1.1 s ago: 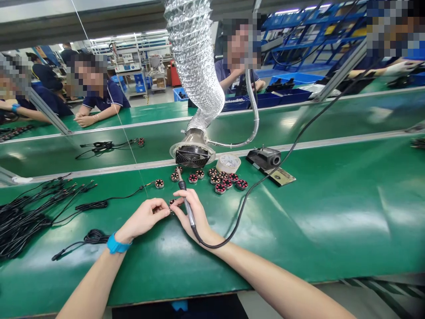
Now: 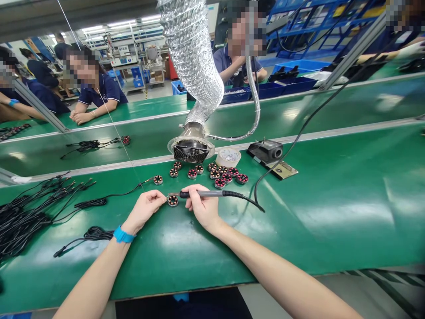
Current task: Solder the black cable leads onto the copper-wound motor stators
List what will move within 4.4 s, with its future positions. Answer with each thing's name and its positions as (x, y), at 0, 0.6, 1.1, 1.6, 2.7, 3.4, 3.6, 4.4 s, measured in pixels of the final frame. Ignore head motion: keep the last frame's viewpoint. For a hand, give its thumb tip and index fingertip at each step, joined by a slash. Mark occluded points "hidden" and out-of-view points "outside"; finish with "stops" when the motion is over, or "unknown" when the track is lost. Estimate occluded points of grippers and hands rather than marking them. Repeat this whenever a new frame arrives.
gray soldering iron: (201, 194) (199, 197) (200, 197) (193, 196) (181, 203) (201, 203) (201, 202) (203, 200)
thin solder wire: (120, 137) (119, 139) (121, 140) (121, 141) (123, 143) stops
right hand: (190, 187)/(182, 192) (186, 190)/(179, 195) (188, 189)/(180, 194) (181, 190)/(175, 188) (173, 198)/(165, 189) (186, 198)/(180, 204) (186, 198)/(181, 203) (188, 195)/(181, 201)

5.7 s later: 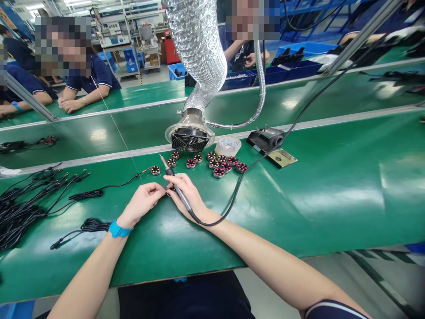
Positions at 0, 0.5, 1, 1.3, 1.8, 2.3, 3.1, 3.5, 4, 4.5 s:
gray soldering iron: (181, 193) (179, 193) (179, 196) (181, 192) (180, 191) (207, 195) (201, 202) (200, 202) (205, 200) (187, 192)
right hand: (171, 189)/(163, 179) (172, 190)/(163, 181) (172, 193)/(163, 183) (174, 191)/(166, 178) (173, 190)/(166, 178) (190, 187)/(185, 194) (184, 195)/(179, 203) (184, 195)/(180, 203) (187, 192)/(182, 199) (178, 189)/(171, 177)

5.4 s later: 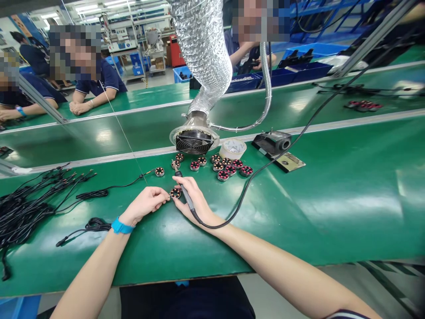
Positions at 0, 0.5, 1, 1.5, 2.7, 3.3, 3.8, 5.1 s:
thin solder wire: (126, 136) (131, 134) (138, 134) (124, 133) (121, 134) stops

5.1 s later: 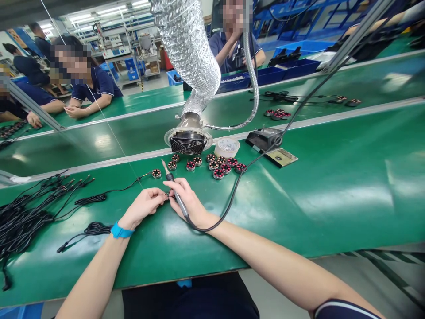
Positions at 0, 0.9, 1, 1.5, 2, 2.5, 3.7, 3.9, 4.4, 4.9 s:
gray soldering iron: (177, 197) (182, 196) (182, 195) (182, 196) (183, 193) (182, 192) (183, 194) (185, 193) (197, 191) (213, 180)
thin solder wire: (114, 137) (118, 131) (117, 129) (117, 133) (113, 137) (112, 140) (116, 138) (117, 142) (122, 154) (133, 134)
left hand: (169, 196)/(166, 199) (168, 195)/(169, 198) (168, 195)/(169, 198) (167, 196)/(167, 192) (169, 195)/(161, 198) (171, 195)/(165, 199) (164, 189)/(159, 199) (158, 185)/(155, 195) (167, 191)/(168, 187) (172, 195)/(171, 189)
right hand: (173, 197)/(163, 183) (174, 195)/(167, 179) (173, 195)/(167, 179) (174, 197)/(167, 180) (174, 195)/(170, 178) (174, 195)/(169, 179) (173, 196)/(168, 179) (172, 193)/(170, 177) (189, 178)/(183, 176) (206, 170)/(199, 169)

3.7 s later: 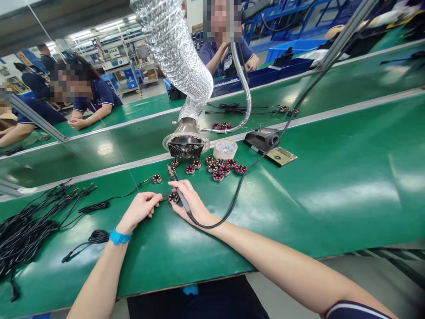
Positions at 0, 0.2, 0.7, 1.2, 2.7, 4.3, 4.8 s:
gray soldering iron: (183, 198) (184, 198) (196, 195) (210, 184) (211, 188) (209, 185) (210, 182)
copper-wound motor stator: (173, 198) (174, 198) (174, 199) (170, 198) (150, 176) (132, 143) (120, 141)
copper-wound motor stator: (157, 178) (157, 178) (157, 178) (157, 178) hidden (127, 142) (115, 140)
bundled black cable: (98, 237) (97, 238) (102, 242) (102, 242) (111, 242) (118, 173) (84, 149)
bundled black cable: (94, 206) (94, 206) (94, 206) (94, 206) (90, 212) (119, 170) (81, 146)
thin solder wire: (116, 146) (118, 151) (123, 162) (132, 142) stops
bunch of red motor stators: (221, 127) (221, 127) (221, 127) (221, 127) (221, 127) (221, 127) (154, 144)
left hand: (164, 194)/(160, 204) (159, 191)/(156, 200) (167, 196)/(168, 192) (172, 199)/(172, 194) (159, 181)/(155, 173) (125, 180)/(120, 179) (162, 150)/(151, 141)
right hand: (174, 201)/(168, 184) (173, 198)/(169, 182) (187, 183)/(181, 180) (203, 174)/(196, 173) (200, 179)/(193, 171) (200, 177)/(194, 169) (202, 176)/(197, 168)

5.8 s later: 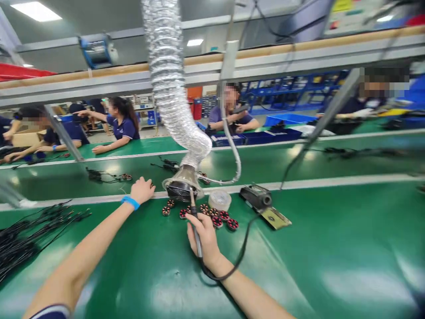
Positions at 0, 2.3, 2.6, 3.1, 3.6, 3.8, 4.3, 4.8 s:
gray soldering iron: (197, 232) (183, 235) (184, 238) stops
red motor stator: hidden (168, 236) (168, 240) (169, 240) (168, 241) (168, 242) (170, 240) (167, 246)
right hand: (192, 223)/(185, 214) (168, 237)/(170, 221) (170, 239)/(171, 224) (170, 237)/(173, 223) (170, 238)/(173, 224) (170, 239)/(173, 224) (171, 238)/(173, 224) (170, 241)/(171, 226)

